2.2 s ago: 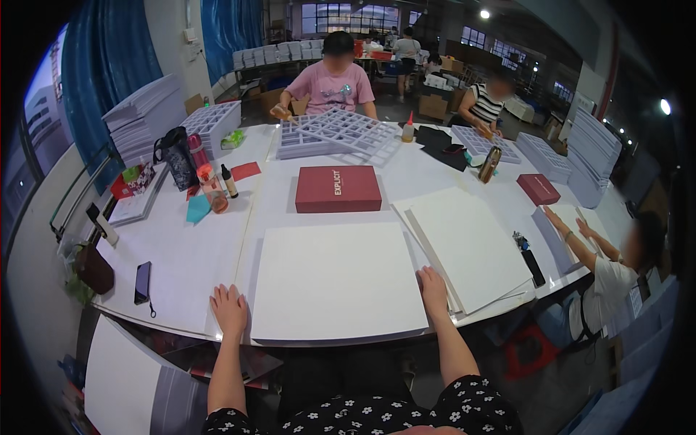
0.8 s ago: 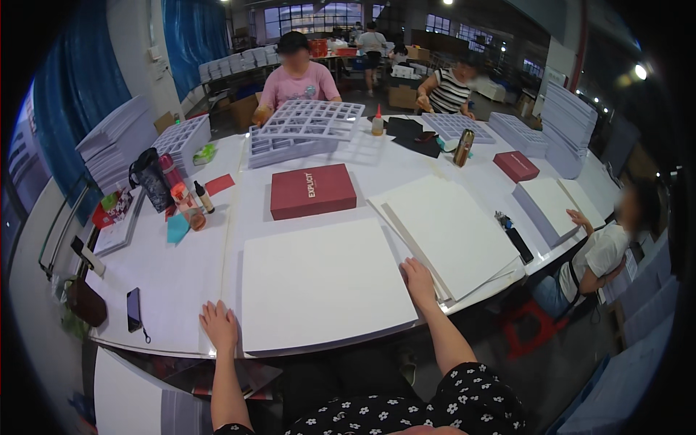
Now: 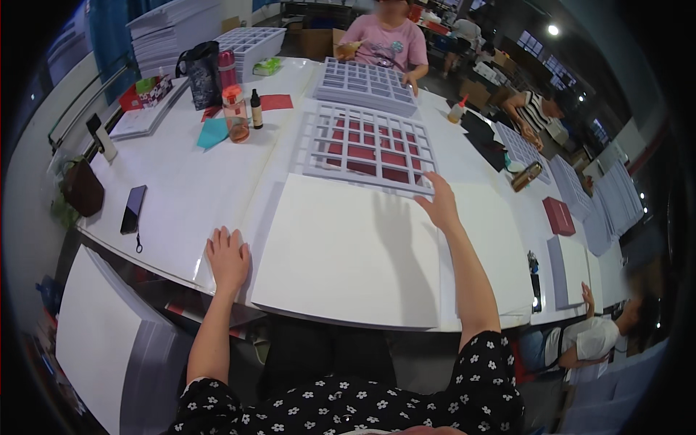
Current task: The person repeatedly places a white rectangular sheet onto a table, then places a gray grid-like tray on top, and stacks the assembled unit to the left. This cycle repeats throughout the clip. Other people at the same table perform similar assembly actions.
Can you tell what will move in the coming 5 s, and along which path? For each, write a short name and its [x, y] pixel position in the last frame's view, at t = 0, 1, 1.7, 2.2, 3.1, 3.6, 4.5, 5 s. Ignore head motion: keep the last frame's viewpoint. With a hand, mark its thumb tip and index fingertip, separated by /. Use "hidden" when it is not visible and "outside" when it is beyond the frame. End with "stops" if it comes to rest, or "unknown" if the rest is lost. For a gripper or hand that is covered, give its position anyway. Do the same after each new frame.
gray grid tray: [368, 147] [366, 157] [354, 247] [361, 254] [359, 249] stops
left hand: [244, 247]/[234, 231] [246, 245]/[237, 231] [244, 243]/[235, 230] [238, 291]/[234, 272] [250, 299]/[241, 288] [238, 306]/[225, 281] [251, 290]/[244, 272] [248, 291]/[253, 294]
right hand: [419, 198]/[427, 173] [391, 232]/[369, 182] [364, 316]/[345, 278] [439, 334]/[451, 316] [420, 334]/[434, 317] [472, 311]/[485, 302] [481, 304]/[487, 303] [498, 334]/[505, 331]

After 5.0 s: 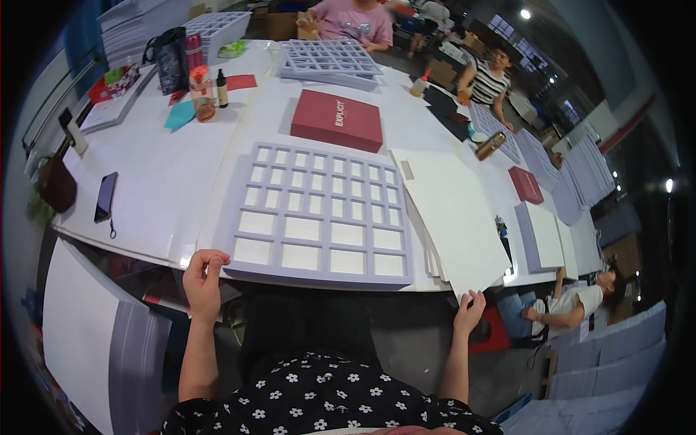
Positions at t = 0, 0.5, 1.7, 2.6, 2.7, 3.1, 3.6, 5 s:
white rectangular sheet: [457, 215] [470, 212] [335, 188] [338, 202] [338, 203] [339, 204] [338, 205] [329, 206]
left hand: [218, 255]/[223, 259] [237, 249]/[245, 252] [218, 227]/[210, 202] [224, 228]/[219, 206] [224, 228]/[219, 206] stops
right hand: [471, 295]/[478, 292] [473, 278]/[473, 273] [417, 251]/[423, 235] [401, 272]/[409, 246] [400, 273]/[409, 246] [399, 274]/[408, 248] [400, 273]/[407, 247] [372, 298]/[384, 269]

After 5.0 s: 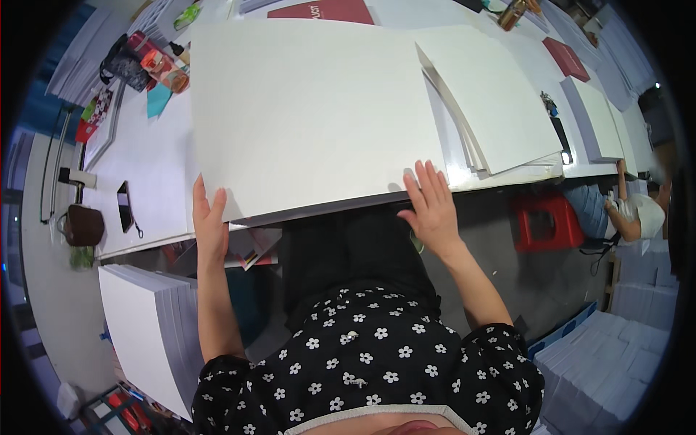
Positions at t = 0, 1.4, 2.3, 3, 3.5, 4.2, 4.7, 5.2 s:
white rectangular sheet: [313, 117] [316, 131] [329, 130] [333, 129] [332, 126] [324, 129] stops
left hand: [221, 188]/[210, 168] [235, 190]/[227, 165] [232, 195]/[223, 174] [224, 196]/[217, 173] [226, 197]/[218, 173] [233, 198]/[223, 170] [236, 198]/[232, 171] [241, 194]/[231, 167]
right hand: [405, 209]/[408, 173] [408, 206]/[398, 180] [397, 216]/[398, 183] [434, 176]/[439, 173] [433, 175]/[438, 170] [419, 111]/[424, 112] [391, 68]/[398, 56] [376, 70]/[384, 58]

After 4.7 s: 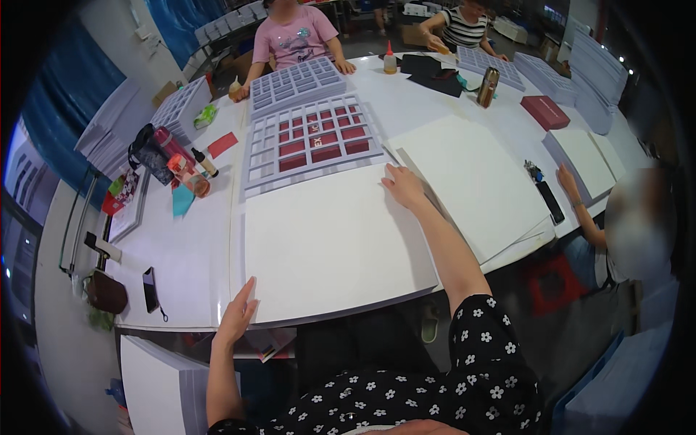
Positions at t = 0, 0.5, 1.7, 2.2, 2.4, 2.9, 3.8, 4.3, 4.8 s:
gray grid tray: [310, 138] [310, 138] [310, 138] [310, 138] [306, 142] [312, 139] [324, 247] [325, 237] [336, 240]
left hand: [256, 303]/[252, 279] [260, 300]/[251, 276] [255, 290]/[256, 280] [244, 289]/[251, 280] [240, 291]/[248, 285] [241, 297]/[246, 292] [247, 289]/[248, 288] [243, 288]/[243, 284] [258, 326]/[245, 310]
right hand: [384, 179]/[389, 165] [370, 183]/[377, 170] [285, 315]/[262, 305] [297, 235]/[282, 206] [315, 179]/[303, 149] [320, 175]/[294, 146] [352, 319]/[314, 282] [341, 307]/[312, 276] [434, 294]/[452, 263]

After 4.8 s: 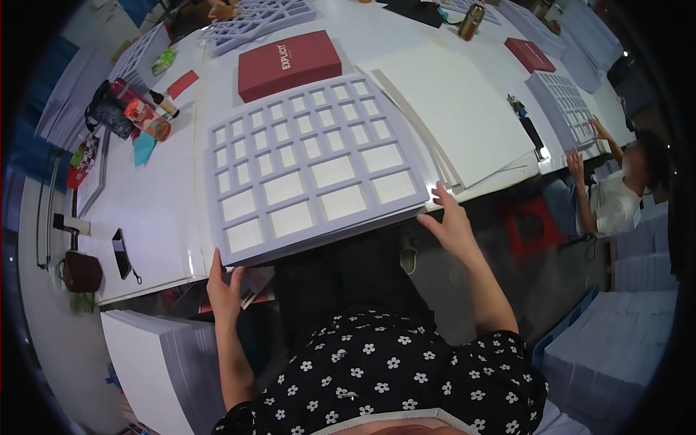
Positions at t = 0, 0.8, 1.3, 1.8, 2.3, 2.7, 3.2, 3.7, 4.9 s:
white rectangular sheet: [457, 111] [457, 111] [457, 104] [454, 98] [456, 107] [456, 103] [382, 65] [296, 131] [301, 150]
left hand: [233, 266]/[218, 251] [237, 264]/[222, 252] [238, 270]/[226, 248] [225, 236]/[216, 227] [221, 237]/[216, 241] [212, 240]/[202, 236] [167, 236]/[179, 215] [201, 228]/[206, 211] [205, 230]/[199, 214]
right hand: [420, 217]/[438, 184] [415, 220]/[420, 198] [455, 175]/[468, 161] [478, 168]/[483, 174] [499, 182]/[497, 184] [506, 175]/[501, 173] [470, 149]/[466, 143] [446, 167]/[440, 145] [416, 190]/[414, 163]

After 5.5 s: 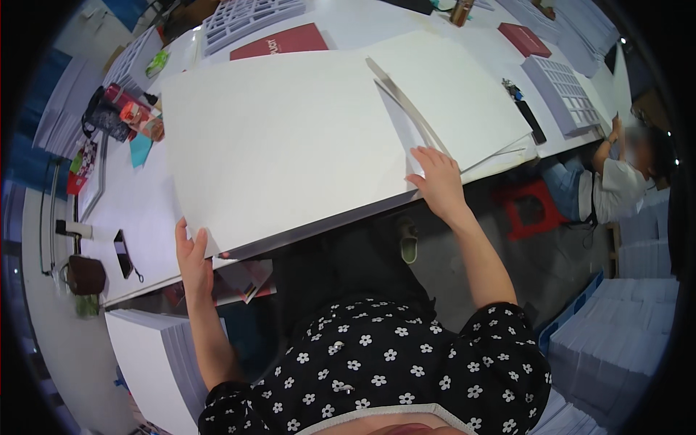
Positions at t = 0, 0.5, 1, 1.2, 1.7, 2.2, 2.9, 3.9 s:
white rectangular sheet: [285, 147] [287, 149] [290, 150] [295, 152] [299, 154] [300, 156] [303, 155] [296, 160]
left hand: [202, 228]/[194, 212] [207, 228]/[200, 212] [216, 228]/[206, 211] [220, 229]/[207, 208] [221, 230]/[210, 205] [222, 231]/[211, 210] [218, 235]/[207, 214] [213, 239]/[203, 212]
right hand: [413, 178]/[414, 149] [386, 227]/[379, 193] [391, 222]/[381, 192] [391, 220]/[382, 192] unknown

